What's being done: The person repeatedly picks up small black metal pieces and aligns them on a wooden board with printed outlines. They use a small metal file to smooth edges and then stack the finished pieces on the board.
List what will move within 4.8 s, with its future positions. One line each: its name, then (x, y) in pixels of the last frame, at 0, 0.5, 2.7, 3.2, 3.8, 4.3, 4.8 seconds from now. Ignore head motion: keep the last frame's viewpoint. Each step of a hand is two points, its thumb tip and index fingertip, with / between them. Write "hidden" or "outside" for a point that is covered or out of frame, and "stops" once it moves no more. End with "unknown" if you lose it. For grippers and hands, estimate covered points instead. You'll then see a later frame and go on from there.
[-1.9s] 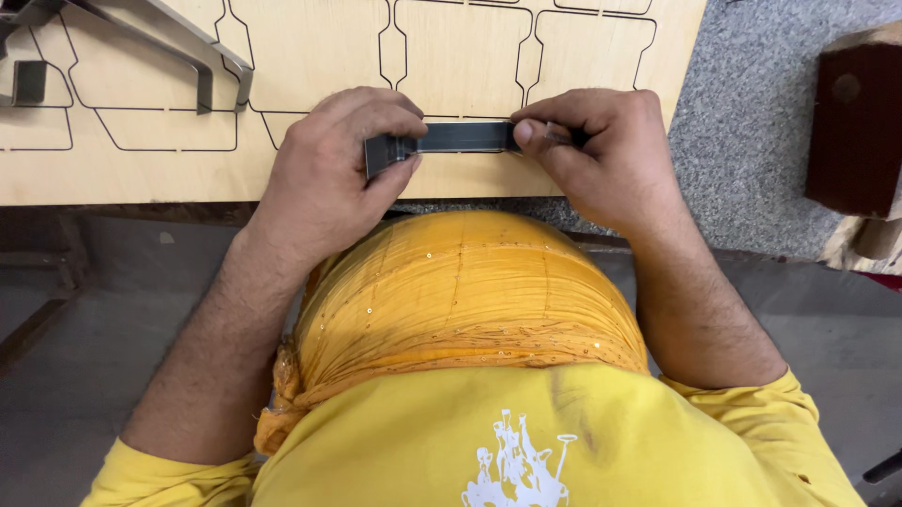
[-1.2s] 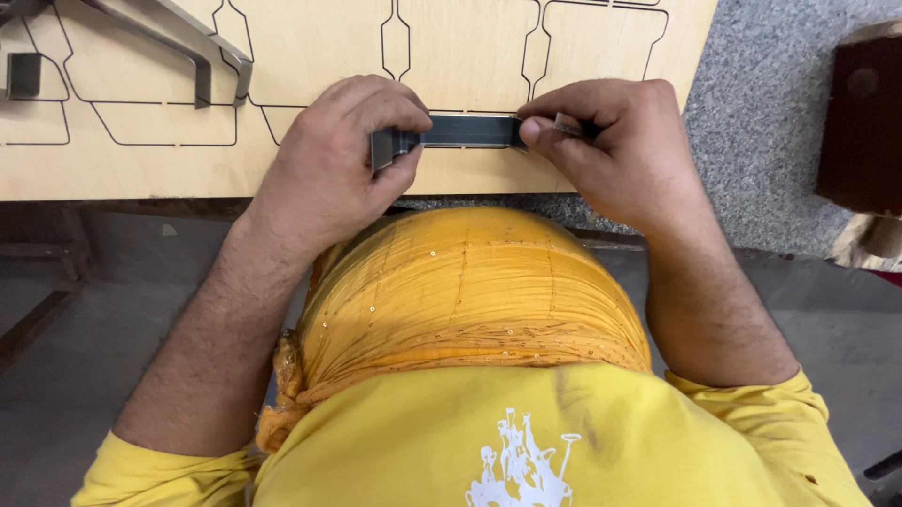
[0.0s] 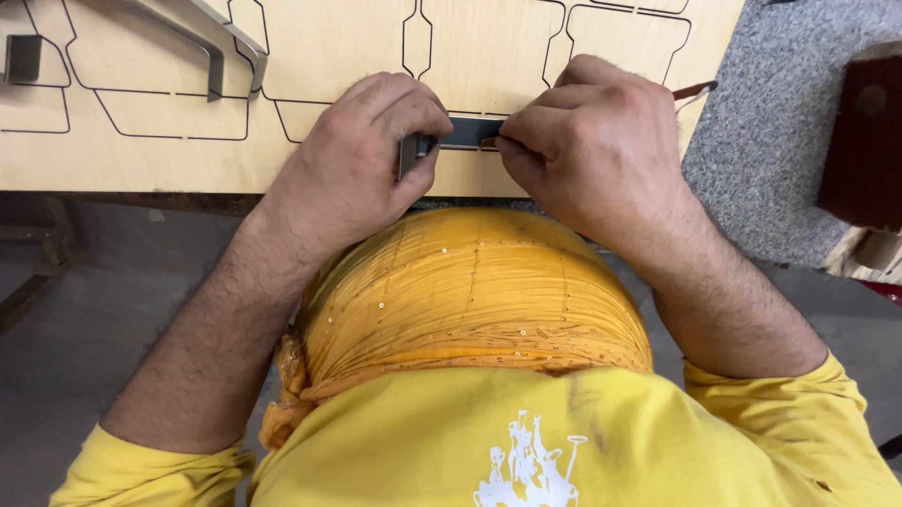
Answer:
small flat metal file with reddish end: (620, 111) (623, 116) (633, 102) (625, 107) (621, 95) (597, 112) (594, 108)
bent black metal strip: hidden hidden hidden outside (468, 89) (463, 113) (458, 116)
left hand: (433, 156)/(435, 128) (435, 158)/(437, 128) outside outside (420, 81)/(398, 47) (421, 110)/(423, 93) (419, 113)/(424, 93)
right hand: (508, 141)/(516, 133) (504, 141)/(530, 150) (589, 84)/(602, 77) (588, 96)/(601, 84) (558, 98)/(569, 74) (544, 116)/(548, 101) (542, 114)/(544, 96)

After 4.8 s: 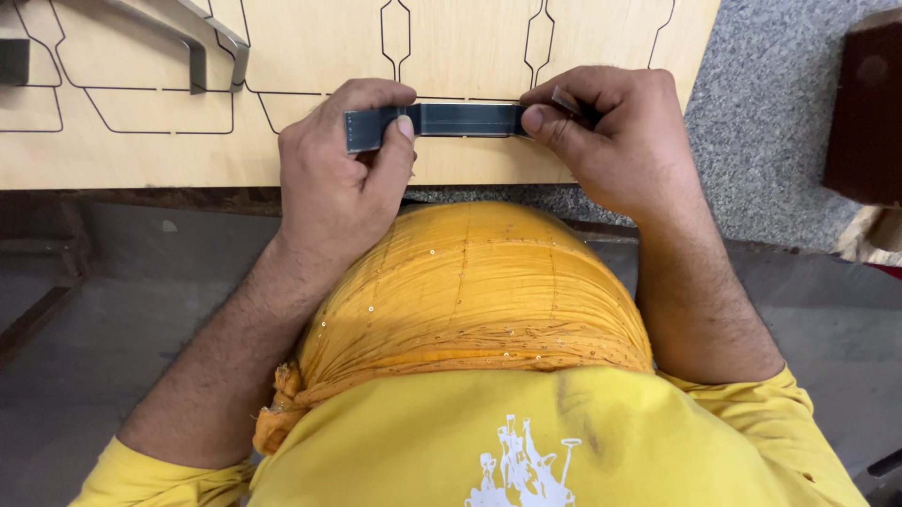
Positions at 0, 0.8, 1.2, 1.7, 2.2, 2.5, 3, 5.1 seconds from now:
small flat metal file with reddish end: (581, 110) (578, 110) (595, 75) (612, 92) (607, 95) (605, 98) (613, 109) (613, 100)
bent black metal strip: (444, 120) (443, 122) (446, 122) (443, 119) (440, 121) (441, 121) (442, 122) outside
left hand: (403, 118)/(408, 97) (399, 120)/(404, 104) (403, 124)/(405, 104) (410, 123)/(406, 100) (410, 123)/(405, 100) (410, 125)/(406, 102) (412, 130)/(410, 109) outside
right hand: (529, 116)/(531, 99) (527, 123)/(529, 104) (572, 75)/(566, 58) (493, 132)/(509, 125) (494, 137)/(508, 128) (494, 136)/(507, 128) (494, 115)/(523, 133) (517, 142)/(559, 49)

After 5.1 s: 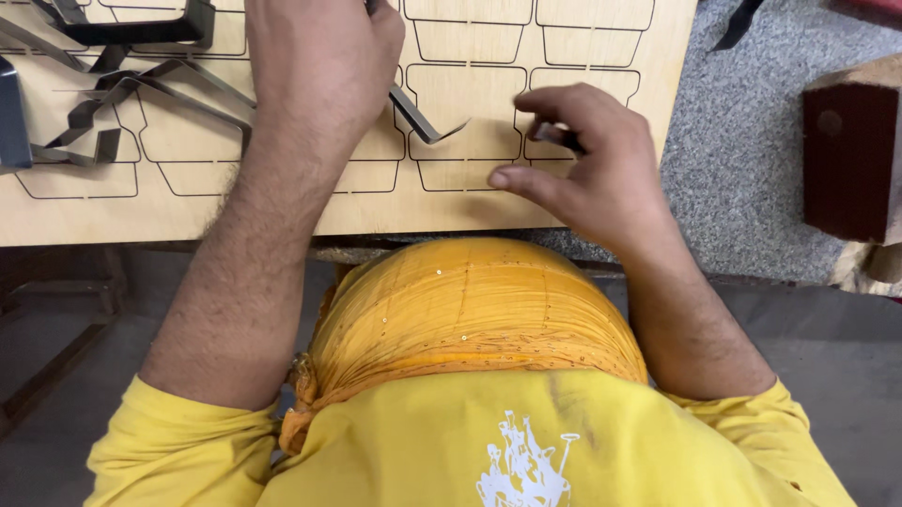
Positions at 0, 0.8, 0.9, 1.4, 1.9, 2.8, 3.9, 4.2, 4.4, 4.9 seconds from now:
small flat metal file with reddish end: (568, 139) (580, 112) (571, 109) (548, 176) (549, 160) (547, 160) (563, 146) stops
bent black metal strip: (397, 99) (383, 92) (389, 95) (431, 174) (432, 167) (433, 170) stops
left hand: (370, 8)/outside (369, 15)/(346, 10) (356, 38)/(322, 48) (393, 159)/(360, 181) (395, 156)/(371, 177) (393, 158)/(371, 175) (400, 157)/(373, 170) stops
right hand: (492, 177)/(519, 102) (531, 89)/(527, 75) (550, 74)/(551, 69) (508, 164)/(514, 163) (504, 159)/(506, 151) (504, 162)/(505, 154) (472, 177)/(484, 169) (472, 183)/(484, 174) (474, 185)/(482, 173) (471, 186)/(486, 180)

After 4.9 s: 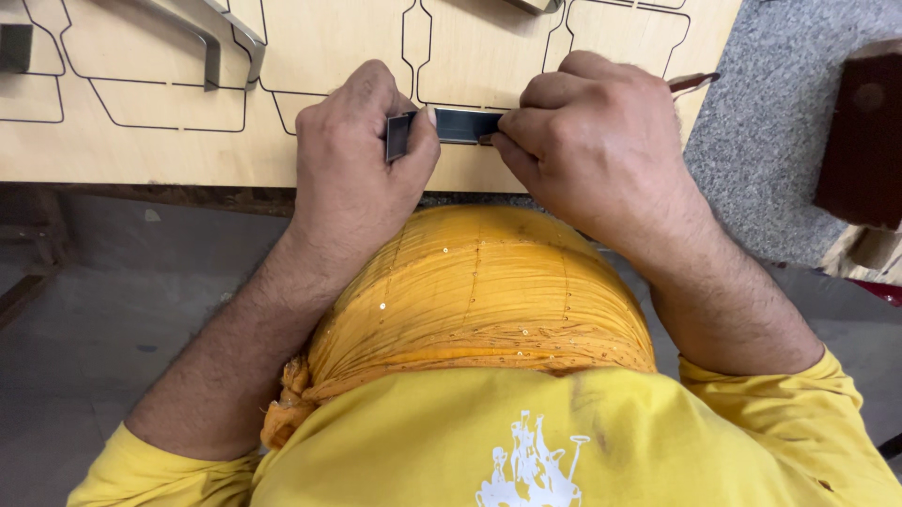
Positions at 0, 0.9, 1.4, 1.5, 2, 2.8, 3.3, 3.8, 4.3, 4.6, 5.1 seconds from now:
small flat metal file with reddish end: (613, 106) (613, 107) (622, 120) (623, 121) (622, 102) (643, 111) (627, 161) (607, 140) stops
bent black metal strip: (457, 125) (460, 129) (463, 130) (464, 130) (468, 129) outside hidden hidden hidden hidden hidden
bent black metal strip: hidden hidden hidden hidden hidden (489, 79) (477, 125) (479, 136) (483, 141) stops
left hand: (425, 107)/(397, 119) (430, 111)/(400, 123) (432, 117)/(403, 129) (432, 118)/(403, 127) (426, 105)/(391, 117) (406, 139)/(370, 72) (443, 132)/(435, 109) (450, 164)/(441, 136) (445, 167)/(447, 134) (441, 165)/(439, 141) (442, 167)/(437, 149)
right hand: (503, 143)/(521, 137) (507, 144)/(529, 136) (503, 147)/(534, 150) (503, 147)/(535, 151) (560, 88)/(568, 90) (554, 93)/(552, 90) (570, 133)/(583, 97) (556, 128)/(558, 115) (558, 133)/(556, 123) stops

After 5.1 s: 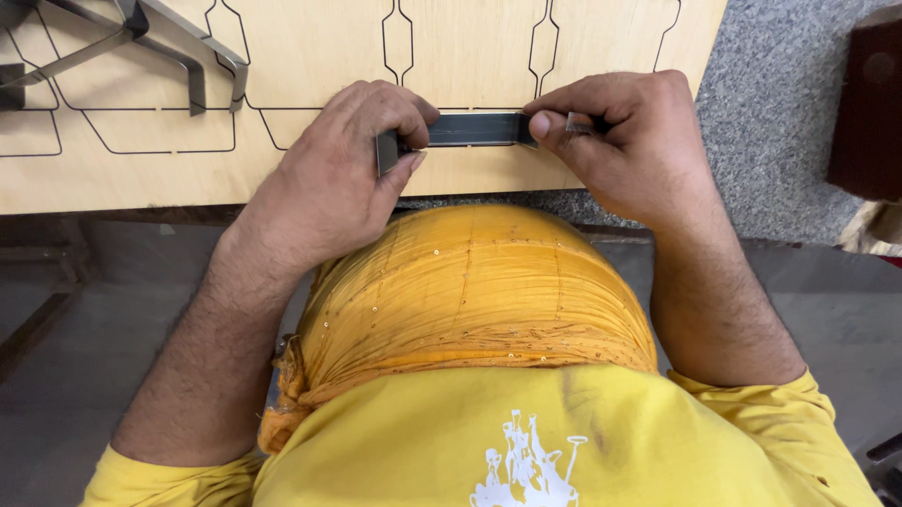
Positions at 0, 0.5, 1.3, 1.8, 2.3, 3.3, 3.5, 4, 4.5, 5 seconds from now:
small flat metal file with reddish end: (589, 125) (586, 128) (592, 119) (600, 115) (595, 110) (642, 116) (658, 134) (601, 111) (634, 213) (634, 213)
bent black metal strip: (458, 130) (460, 129) (454, 130) (456, 126) (457, 126) (469, 134) (400, 182) outside (62, 149) hidden
left hand: (418, 156)/(411, 137) (420, 157)/(412, 138) (422, 150)/(412, 131) (420, 150)/(414, 129) (423, 149)/(414, 128) (431, 140)/(432, 120) (345, 157)/(362, 102) outside outside outside
right hand: (535, 121)/(536, 105) (535, 121)/(537, 106) (496, 135)/(512, 125) (495, 137)/(527, 139) (495, 139)/(521, 140) (589, 75)/(601, 66) (607, 100)/(620, 85) (569, 93)/(582, 79) (335, 111)/(308, 59) outside

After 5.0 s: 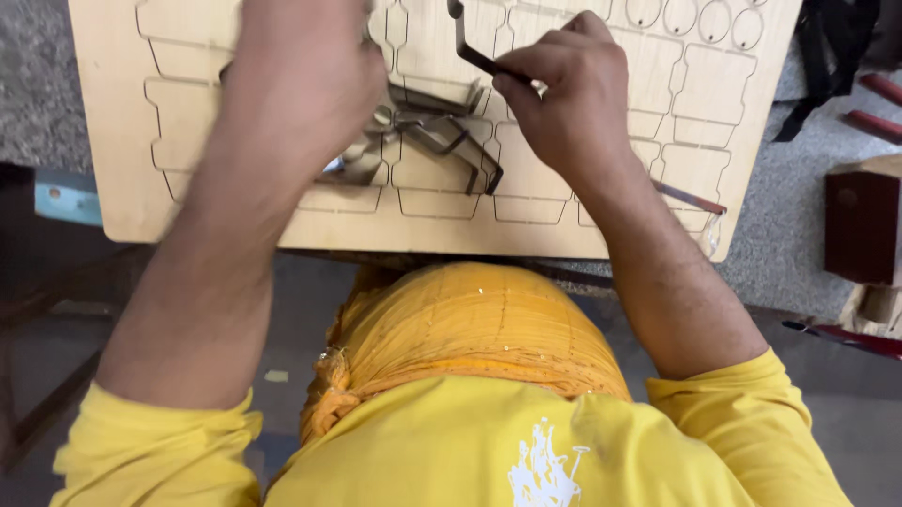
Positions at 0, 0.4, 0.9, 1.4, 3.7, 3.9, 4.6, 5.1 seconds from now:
bent black metal strip: (469, 138) (469, 138) (469, 138) (482, 160) hidden hidden hidden hidden
bent black metal strip: (258, 50) (258, 50) (296, 94) (286, 156) (309, 198) (309, 198) (323, 195) (338, 200)
bent black metal strip: (476, 58) (438, 48) (425, 78) (425, 78) (421, 112) (418, 107) (391, 124) (388, 145)
left hand: (358, 43)/(363, 14) outside (291, 74)/(254, 29) (282, 70)/(271, 51) (192, 38)/(137, 7) (197, 145)/(148, 102) (337, 208)/(276, 158) (345, 182)/(290, 161)
right hand: (505, 78)/(504, 65) (474, 65)/(470, 44) (468, 113)/(478, 85) (476, 187)/(494, 162) (462, 159)/(469, 130) (458, 186)/(460, 125) (383, 183)/(409, 136) (409, 241)/(411, 191)

